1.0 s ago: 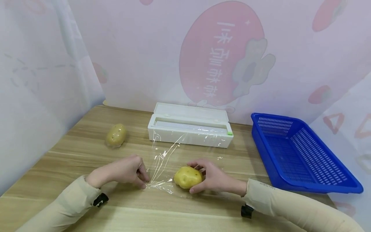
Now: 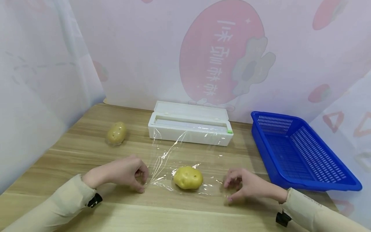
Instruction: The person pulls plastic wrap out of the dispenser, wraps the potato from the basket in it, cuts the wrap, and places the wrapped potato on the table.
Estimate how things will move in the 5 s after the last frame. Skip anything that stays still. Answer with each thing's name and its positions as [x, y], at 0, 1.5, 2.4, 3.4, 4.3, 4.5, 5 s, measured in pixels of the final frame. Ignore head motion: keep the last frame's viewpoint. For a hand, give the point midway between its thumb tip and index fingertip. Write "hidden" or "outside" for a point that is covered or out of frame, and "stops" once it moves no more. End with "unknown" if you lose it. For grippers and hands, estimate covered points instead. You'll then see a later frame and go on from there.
yellow potato: [188, 178] [188, 178] [192, 172] [192, 164] [192, 151] stops
clear plastic wrap sheet: [187, 162] [186, 162] [190, 159] [189, 154] [201, 153] [203, 153] [203, 149]
left hand: [137, 187] [132, 187] [139, 168] [140, 164] [184, 145] stops
right hand: [219, 193] [223, 192] [222, 178] [218, 172] [219, 170] [219, 168] [219, 143]

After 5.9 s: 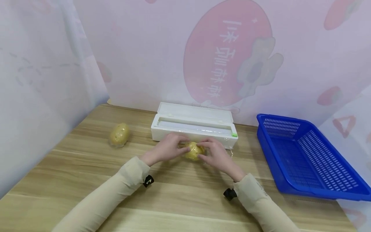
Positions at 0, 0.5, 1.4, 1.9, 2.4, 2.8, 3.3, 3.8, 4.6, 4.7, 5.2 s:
left hand: [184, 145] [177, 138] [184, 152] [186, 156] [185, 155] [185, 155] [184, 154] [184, 152] [185, 149] stops

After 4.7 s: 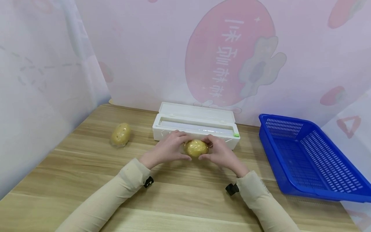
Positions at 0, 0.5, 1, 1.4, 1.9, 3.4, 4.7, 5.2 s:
right hand: [192, 150] [192, 146] [194, 145] stops

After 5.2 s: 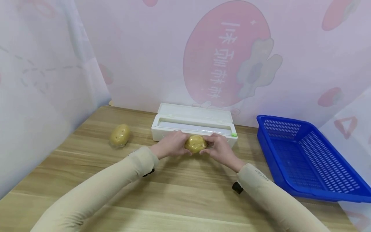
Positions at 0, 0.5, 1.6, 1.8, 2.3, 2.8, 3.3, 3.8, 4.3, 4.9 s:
yellow potato: [196, 144] [196, 145] [197, 146] [196, 146] [197, 148] [199, 150] [200, 157] stops
clear plastic wrap sheet: [196, 140] [197, 142] [199, 141] [199, 141] [200, 142] [202, 143] [202, 149] stops
left hand: [184, 148] [183, 149] [183, 147] [183, 147] [185, 148] [186, 151] [208, 139] [223, 133] stops
right hand: [193, 145] [193, 146] [199, 143] [213, 134] [220, 135] stops

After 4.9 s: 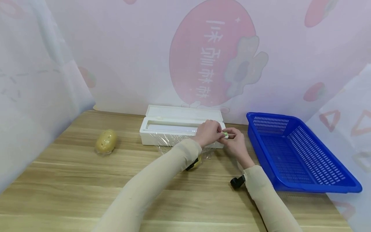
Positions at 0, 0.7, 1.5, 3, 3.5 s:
green slide cutter: [225, 134] [223, 135] [220, 135] [155, 129] hidden
left hand: [215, 134] [212, 136] [210, 137] [147, 130] unknown

